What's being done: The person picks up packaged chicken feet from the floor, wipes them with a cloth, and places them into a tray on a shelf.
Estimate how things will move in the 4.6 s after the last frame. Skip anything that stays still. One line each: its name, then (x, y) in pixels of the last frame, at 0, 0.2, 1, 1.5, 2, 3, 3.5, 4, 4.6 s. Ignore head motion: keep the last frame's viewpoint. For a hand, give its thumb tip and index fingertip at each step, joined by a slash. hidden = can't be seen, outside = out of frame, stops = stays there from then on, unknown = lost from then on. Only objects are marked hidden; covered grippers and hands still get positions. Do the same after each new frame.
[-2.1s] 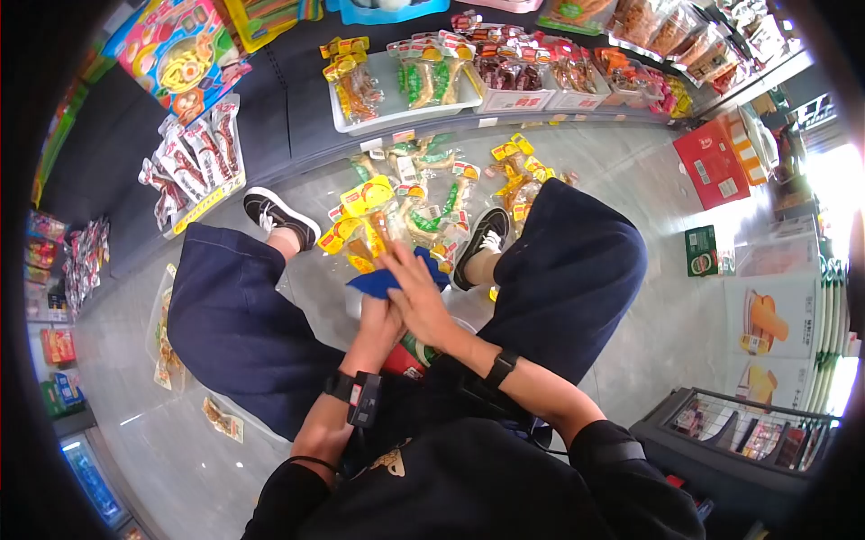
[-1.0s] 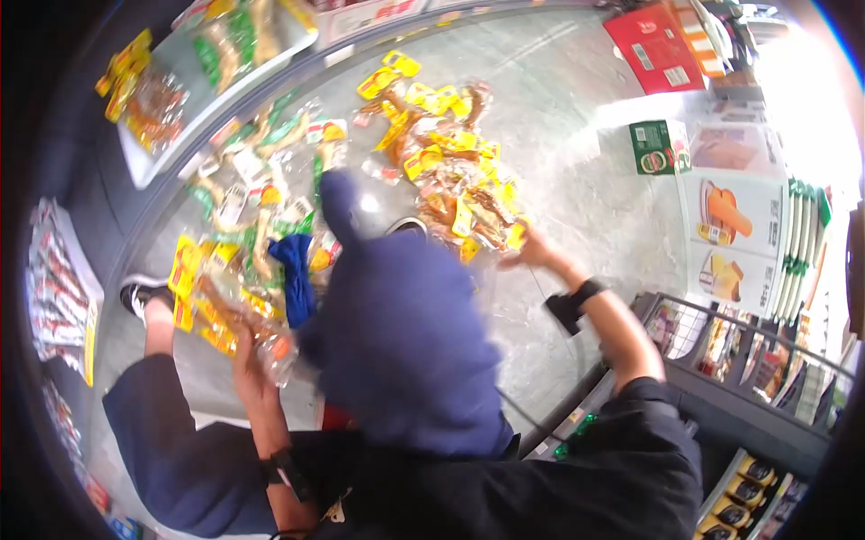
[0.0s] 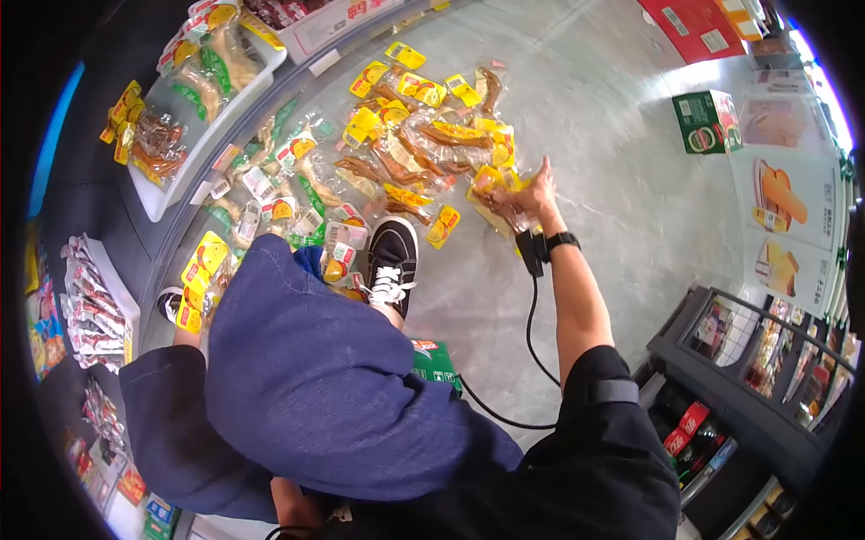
large bunch of yellow chicken feet packets: (205, 281) (202, 284) (178, 395) (227, 384) (219, 377) (209, 368) (205, 381) (205, 377) (226, 376)
small bunch of yellow chicken feet packets: (497, 200) (489, 222) hidden (196, 388) (243, 373) (251, 377) (256, 397) (249, 412) (231, 388)
left hand: (267, 324)/(263, 309) (257, 325)/(250, 310) (218, 424)/(197, 391) (270, 413)/(252, 382) (263, 416)/(245, 371) (249, 406)/(233, 367) (253, 416)/(227, 379) (248, 438)/(237, 374) (248, 400)/(237, 369)
right hand: (496, 194)/(548, 161) (491, 201)/(513, 188) unknown

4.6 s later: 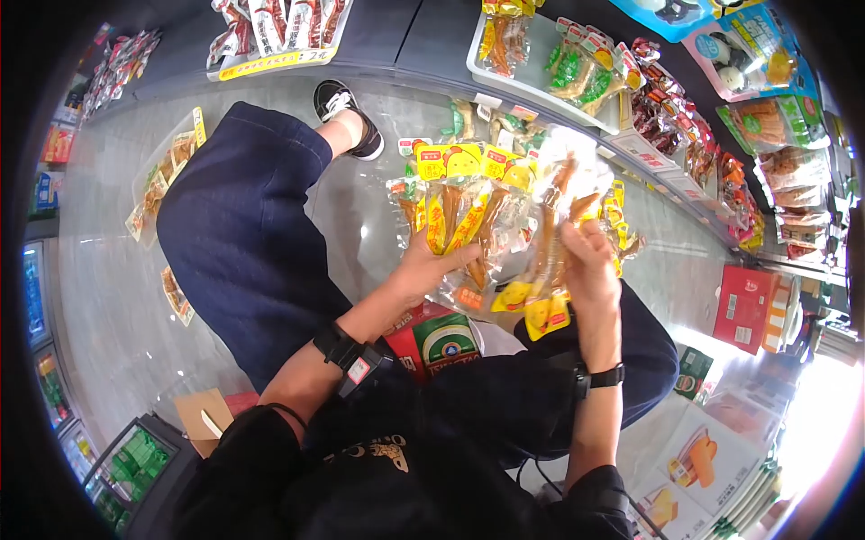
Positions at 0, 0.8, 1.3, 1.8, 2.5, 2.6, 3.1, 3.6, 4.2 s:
blue cloth: (529, 251) (529, 251) (476, 218) (503, 240) (526, 235) (524, 234) (586, 218) (528, 256) (537, 240)
large bunch of yellow chicken feet packets: (466, 216) (493, 246) (408, 198) (433, 198) (490, 259) (488, 259) (475, 215) (479, 250) (484, 266)
left hand: (478, 252)/(474, 224) (477, 301)/(487, 264) (417, 234)/(413, 208) (433, 242)/(431, 210) (473, 305)/(488, 265) (473, 308)/(487, 268) (466, 277)/(471, 247) (458, 295)/(474, 267) (451, 283)/(470, 259)
right hand: (564, 223)/(567, 219) (481, 274)/(453, 256) (490, 215)/(492, 203) (509, 229)/(505, 224) (530, 210)/(535, 194) (532, 208)/(534, 200) (641, 204)/(620, 189) (556, 245)/(544, 205) (568, 253)/(544, 225)

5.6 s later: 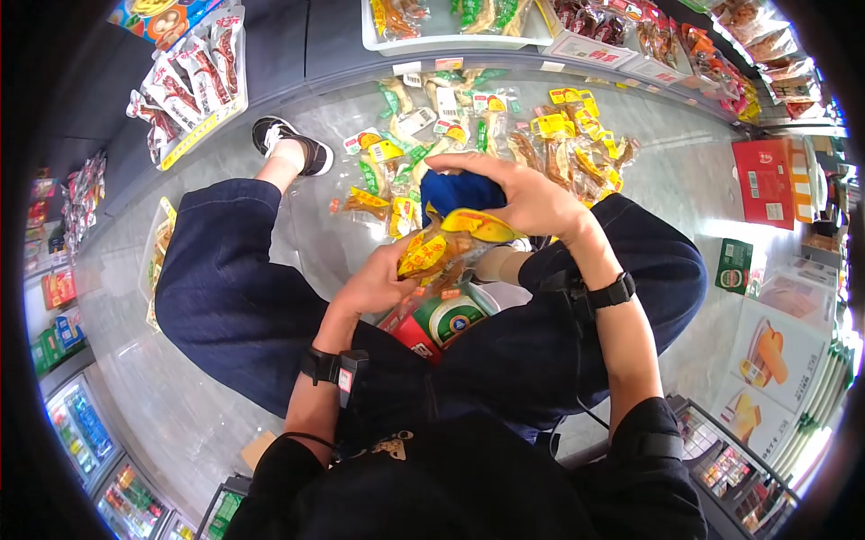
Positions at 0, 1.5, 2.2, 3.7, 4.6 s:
blue cloth: (459, 193) (503, 147) (503, 147) (503, 147) (497, 152)
large bunch of yellow chicken feet packets: (449, 250) (408, 188) (427, 182) (377, 192) (351, 180)
yellow chicken foot packet: hidden hidden (579, 211) (424, 216) (405, 191)
left hand: (419, 283)/(432, 243) (405, 245)/(417, 223) (449, 233)/(452, 212) (404, 235)/(416, 218) (396, 222)/(385, 191)
right hand: (467, 224)/(438, 177) (412, 237)/(459, 196) (571, 205)/(579, 208) (456, 303)/(463, 303) (477, 162)/(478, 140)

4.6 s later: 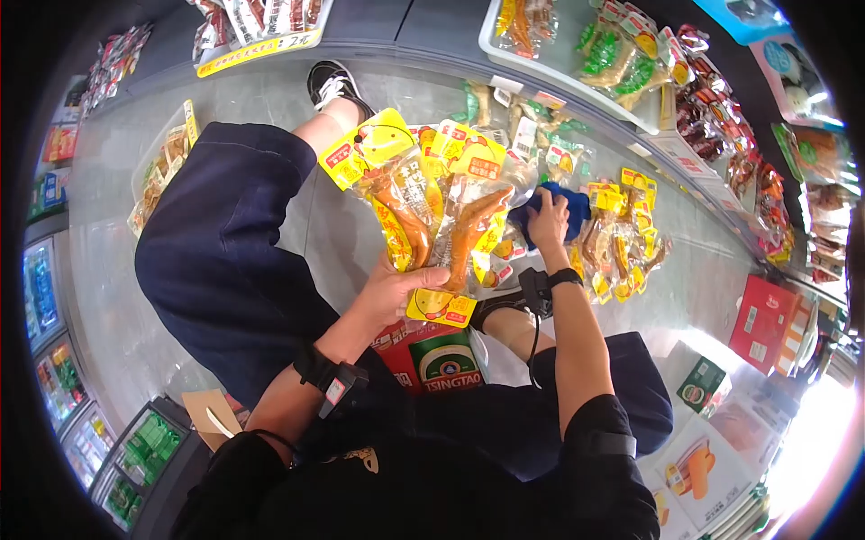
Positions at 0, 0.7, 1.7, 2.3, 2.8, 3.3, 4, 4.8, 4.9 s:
blue cloth: (554, 213) (489, 230) (545, 260) (537, 238) (493, 232) stops
large bunch of yellow chicken feet packets: (412, 202) (429, 211) (410, 199) (406, 199) (411, 199) (496, 251) (463, 240) (488, 269) (496, 299)
yellow chicken foot packet: (466, 243) (466, 300) (470, 235) (474, 236) (516, 234) (517, 319) (513, 278) (565, 352) (587, 395)
left hand: (445, 274)/(444, 229) (469, 303)/(466, 258) (450, 281)/(450, 239) (445, 279)/(451, 248) (445, 274)/(446, 238) (471, 326)/(482, 285) (468, 340)/(476, 284) (466, 341)/(506, 317) (480, 387)/(515, 350)
right hand: (529, 211)/(540, 191) (458, 266)/(499, 252) (514, 307)/(526, 270) (522, 264)/(527, 248) (532, 304)/(545, 299) (566, 289)/(571, 271) (567, 248)/(604, 214) (524, 401)/(534, 338) (543, 453)/(555, 372)

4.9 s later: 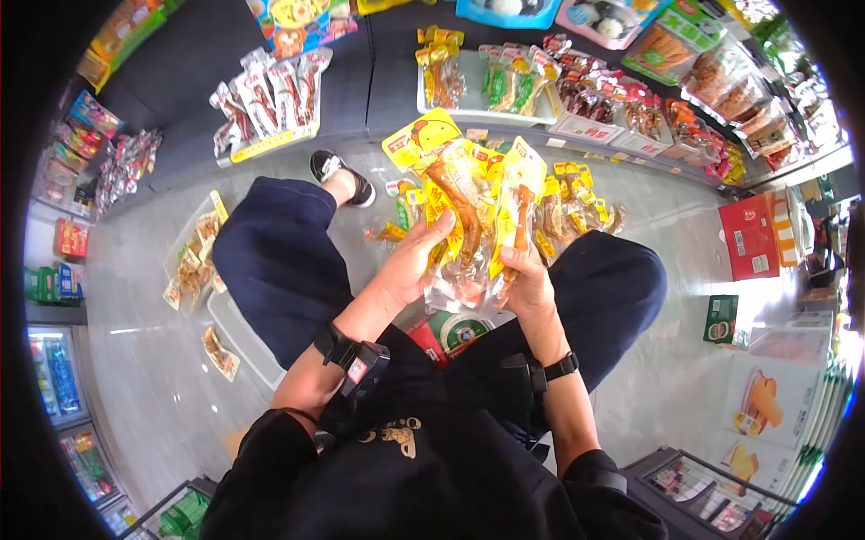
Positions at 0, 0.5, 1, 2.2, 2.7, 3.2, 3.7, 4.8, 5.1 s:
large bunch of yellow chicken feet packets: (456, 209) (485, 189) (608, 64) (459, 73) (454, 73) (446, 80) stops
yellow chicken foot packet: (518, 216) (568, 220) (627, 58) (477, 72) (470, 79) (470, 86) (469, 94) stops
yellow chicken foot packet: hidden hidden hidden hidden hidden hidden hidden (503, 181) (522, 174)
yellow chicken foot packet: hidden hidden hidden hidden hidden hidden (539, 205) (477, 178) (524, 154)
left hand: (448, 216)/(467, 211) (497, 268)/(497, 207) (649, 80)/(620, 59) (459, 82)/(454, 53) (452, 95)/(450, 62) (494, 108)/(509, 84) (515, 165)/(524, 160) (462, 148)/(474, 164) (479, 163)/(477, 172)
right hand: (505, 250)/(493, 213) (519, 308)/(604, 201) (623, 93)/(602, 87) (463, 90)/(491, 63) (466, 94)/(480, 67) (574, 222)/(598, 207) (539, 206)/(558, 190) (524, 200)/(522, 173) (584, 197)/(598, 202)

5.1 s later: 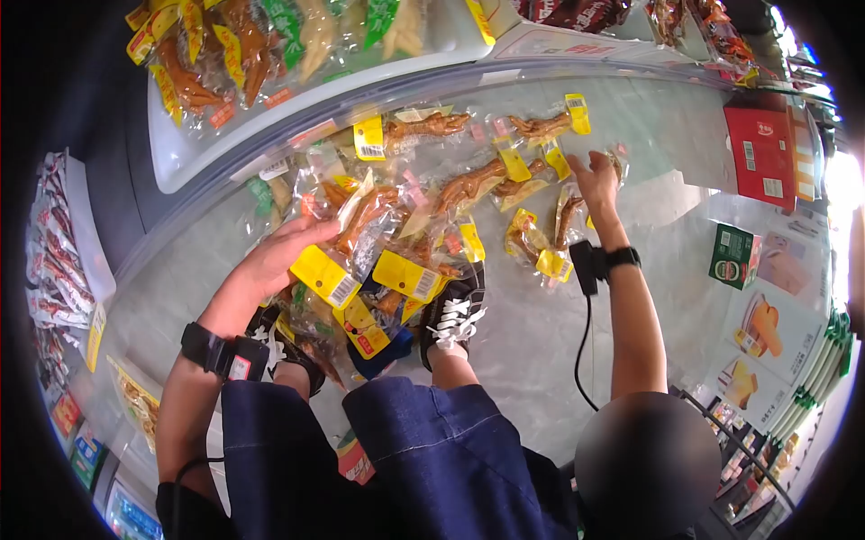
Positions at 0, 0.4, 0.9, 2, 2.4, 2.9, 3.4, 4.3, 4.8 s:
yellow chicken foot packet: (351, 236) (347, 214) (384, 199) (277, 214) (308, 225) (310, 242) (280, 239) (330, 206) (292, 229)
yellow chicken foot packet: (435, 229) (435, 229) (435, 229) (327, 214) (379, 189) (336, 280) (325, 247) (305, 224) (278, 224)
left hand: (335, 223)/(344, 225) (315, 222)/(300, 206) (433, 258)/(433, 198) (310, 204)/(322, 174) (323, 199)/(332, 176) (318, 227)/(361, 216) (316, 232)/(327, 197) (309, 228)/(311, 195) (303, 236)/(315, 207)
right hand: (566, 160)/(588, 159) (584, 166)/(586, 160) (561, 187)/(557, 172) (353, 334)/(323, 286) (414, 242)/(417, 231) (367, 236)/(364, 220) (317, 228)/(344, 147) (321, 194)/(374, 128) (331, 217)/(339, 164)

